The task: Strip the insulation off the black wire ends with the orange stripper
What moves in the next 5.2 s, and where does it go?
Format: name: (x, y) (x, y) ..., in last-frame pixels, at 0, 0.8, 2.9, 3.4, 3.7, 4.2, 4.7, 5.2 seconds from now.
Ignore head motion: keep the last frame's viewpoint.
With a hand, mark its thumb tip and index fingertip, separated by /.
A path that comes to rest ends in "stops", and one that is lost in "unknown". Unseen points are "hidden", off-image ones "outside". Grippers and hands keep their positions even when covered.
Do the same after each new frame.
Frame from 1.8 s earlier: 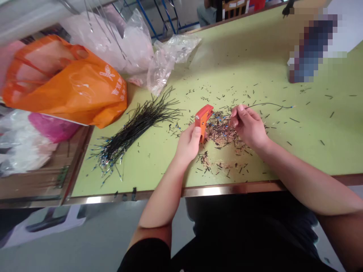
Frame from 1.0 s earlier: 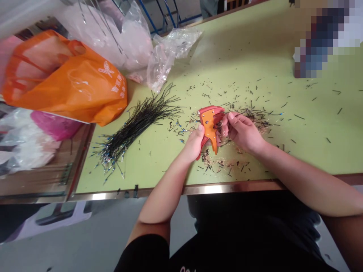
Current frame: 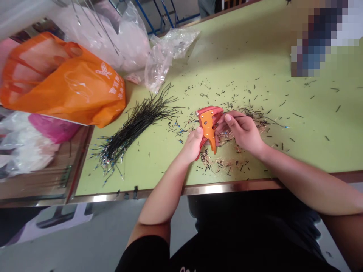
orange wire stripper: (208, 128) (208, 129) (212, 132) (210, 131) (212, 132) (211, 133) (214, 136) (215, 136)
thin black wire: (256, 116) (273, 115) (291, 130) (293, 148) (308, 152) (310, 144) (290, 144) (288, 154)
left hand: (198, 125)/(217, 134) (194, 119)/(219, 138) (210, 128)/(220, 136) (205, 125)/(223, 135) (205, 126)/(223, 138) (204, 124)/(223, 140) (207, 129)/(226, 142) (213, 133)/(222, 146)
right hand: (226, 115)/(221, 127) (257, 86)/(236, 112) (266, 86)/(259, 85) (245, 114)/(236, 116) (250, 112)/(242, 115) (248, 113)/(242, 116) (241, 114)/(240, 114) (236, 118)/(237, 120)

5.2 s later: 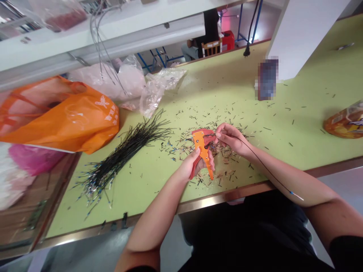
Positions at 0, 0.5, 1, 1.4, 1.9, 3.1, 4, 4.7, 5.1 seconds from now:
thin black wire: (258, 158) (251, 156) (234, 160) (234, 162) (237, 163) (234, 158) (252, 162) (250, 163) (247, 168)
left hand: (200, 147)/(210, 159) (208, 150)/(208, 161) (210, 149)/(209, 161) (206, 148)/(210, 159) (204, 150)/(212, 158) (199, 146)/(209, 159) (188, 144)/(204, 155) (188, 146)/(208, 161) (191, 147)/(209, 160)
right hand: (216, 134)/(219, 135) (215, 134)/(217, 136) (216, 134)/(220, 142) (215, 133)/(218, 141) (217, 133)/(219, 141) (220, 128)/(221, 137) (211, 140)/(213, 148) (210, 144)/(212, 151) (209, 144)/(210, 150)

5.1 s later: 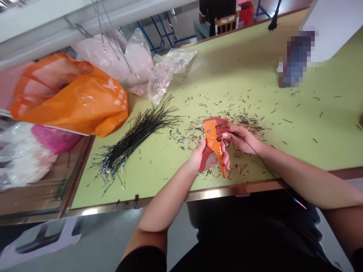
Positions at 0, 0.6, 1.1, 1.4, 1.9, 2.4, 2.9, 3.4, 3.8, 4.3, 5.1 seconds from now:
orange wire stripper: (214, 143) (212, 142) (212, 142) (210, 140) (215, 138) (214, 138) (209, 136) stops
thin black wire: (265, 164) (261, 167) (259, 167) (256, 162) (252, 152) (258, 155) (269, 138) (265, 143) (261, 147) (255, 149) (254, 150)
left hand: (203, 137)/(221, 152) (202, 133)/(218, 153) (201, 135)/(216, 153) (199, 130)/(216, 151) (204, 133)/(222, 145) (206, 134)/(222, 148) (206, 132)/(216, 147) (207, 131)/(215, 147) (205, 135)/(218, 149) (205, 133)/(219, 144) (210, 135)/(217, 147)
right hand: (223, 135)/(222, 142) (221, 134)/(221, 141) (221, 134)/(220, 140) (223, 130)/(223, 137) (228, 121)/(229, 127) (227, 124)/(233, 132) (233, 118)/(230, 122) (235, 120)/(231, 119) (233, 119)/(233, 121) (234, 118)/(235, 119) (231, 123)/(232, 123)

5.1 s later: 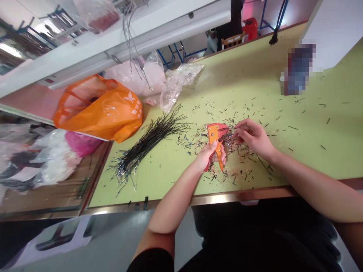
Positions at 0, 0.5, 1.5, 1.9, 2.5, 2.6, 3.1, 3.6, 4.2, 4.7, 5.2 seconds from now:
orange wire stripper: (215, 143) (217, 142) (214, 143) (217, 145) (185, 135) (201, 139) (215, 148) (217, 149) (217, 149) stops
thin black wire: (258, 156) (260, 155) (252, 155) (258, 156) (279, 136) (271, 143) (257, 151) (251, 150) stops
left hand: (215, 141)/(221, 152) (217, 142)/(225, 150) (220, 143)/(221, 155) (223, 144)/(220, 157) (181, 127)/(194, 141) (191, 129)/(204, 145) (206, 142)/(220, 159) (207, 143)/(222, 161) (208, 144)/(224, 160) (213, 142)/(219, 160) (213, 144)/(218, 160)
right hand: (234, 130)/(236, 130) (237, 129)/(240, 128) (234, 130)/(235, 131) (233, 130)/(233, 136) (261, 104)/(258, 112) (252, 112)/(249, 120) (231, 137)/(231, 141) (226, 141)/(226, 145) (227, 142)/(225, 143) stops

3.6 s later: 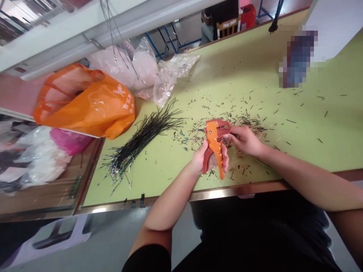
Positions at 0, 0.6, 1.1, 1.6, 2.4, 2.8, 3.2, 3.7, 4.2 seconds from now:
orange wire stripper: (214, 144) (214, 144) (212, 143) (212, 142) (211, 134) (211, 129) (211, 136) (213, 137) (215, 137)
thin black wire: (250, 145) (248, 144) (247, 144) (247, 144) (253, 138) (254, 146) (253, 140) (250, 138) (250, 139)
left hand: (204, 139)/(220, 156) (205, 140)/(222, 155) (210, 137)/(217, 156) (210, 139)/(215, 155) (202, 123)/(217, 141) (211, 132)/(214, 134) (204, 128)/(219, 143) (210, 135)/(221, 146) (211, 136)/(221, 147)
right hand: (224, 135)/(224, 140) (224, 137)/(223, 137) (223, 137)/(221, 138) (222, 135)/(220, 138) (230, 119)/(232, 125) (233, 119)/(228, 120) (230, 122)/(231, 122) (231, 125)/(229, 126) (232, 126)/(231, 125)

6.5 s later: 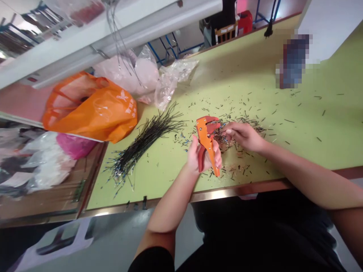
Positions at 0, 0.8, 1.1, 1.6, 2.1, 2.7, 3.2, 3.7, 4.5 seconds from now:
left hand: (194, 132)/(213, 151) (200, 139)/(219, 157) (205, 137)/(216, 157) (205, 137)/(215, 157) (200, 125)/(217, 145) (206, 132)/(218, 137) (206, 135)/(223, 143) (208, 136)/(222, 146) (211, 136)/(218, 150)
right hand: (227, 132)/(224, 136) (224, 135)/(225, 140) (224, 134)/(222, 138) (224, 134)/(222, 138) (231, 122)/(231, 128) (229, 123)/(227, 128) (227, 127)/(234, 135) (226, 126)/(233, 137) (224, 127)/(232, 137)

